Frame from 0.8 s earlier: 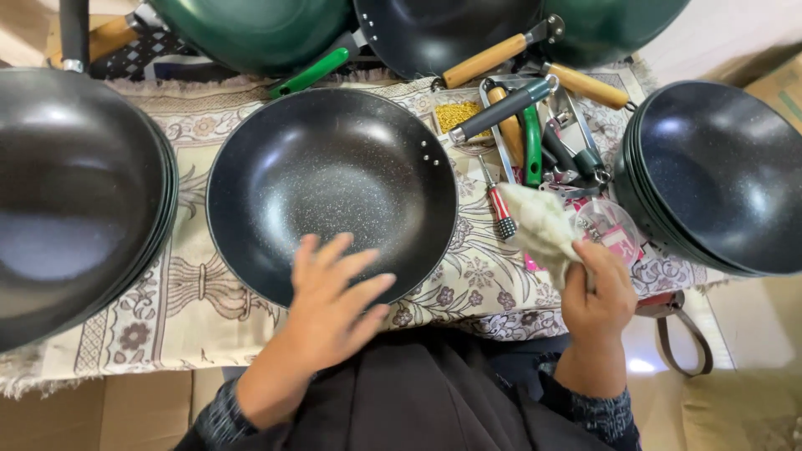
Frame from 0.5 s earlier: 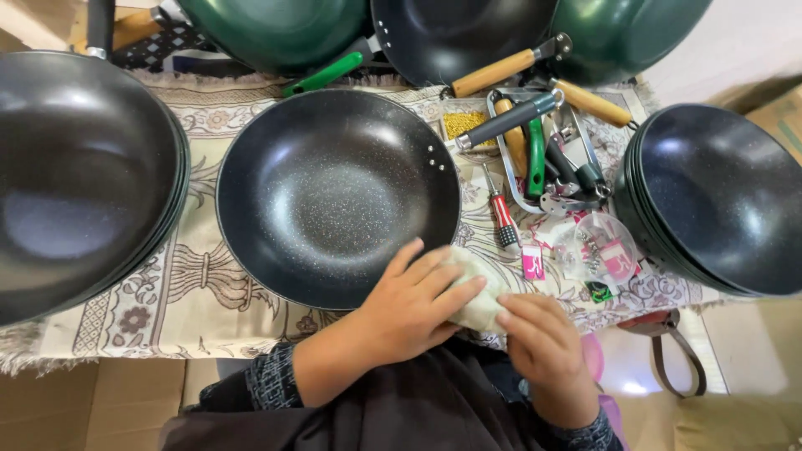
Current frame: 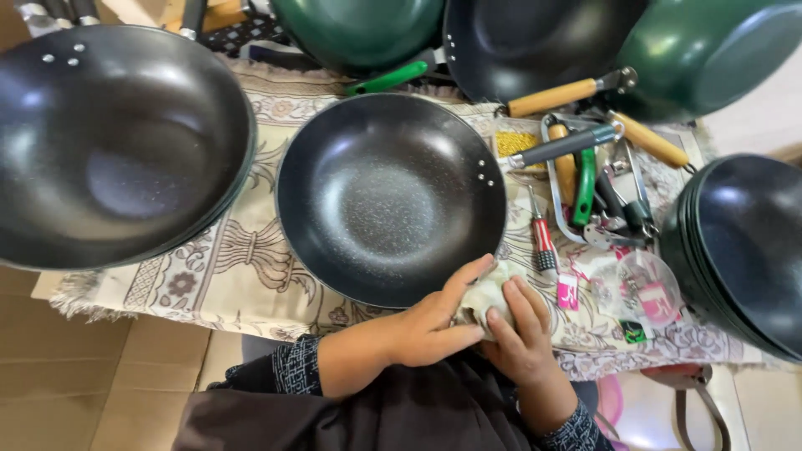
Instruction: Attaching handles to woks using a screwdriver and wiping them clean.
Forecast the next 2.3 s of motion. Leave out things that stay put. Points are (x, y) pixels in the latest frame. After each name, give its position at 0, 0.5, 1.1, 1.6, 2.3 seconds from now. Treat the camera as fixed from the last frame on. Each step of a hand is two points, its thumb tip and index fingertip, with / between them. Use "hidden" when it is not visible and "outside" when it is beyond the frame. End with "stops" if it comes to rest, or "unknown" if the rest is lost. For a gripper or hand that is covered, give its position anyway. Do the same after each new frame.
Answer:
off-white wiping cloth: (489, 298) (448, 212) (384, 107) (319, 224) (364, 159)
left hand: (478, 329)/(484, 257) (329, 173)/(318, 135) (309, 148)/(307, 117) (307, 141)/(306, 110) (308, 146)/(313, 112)
right hand: (478, 325)/(490, 312) (459, 223)/(464, 184) (390, 128)/(377, 98) (329, 229)/(313, 222) (379, 192)/(361, 177)

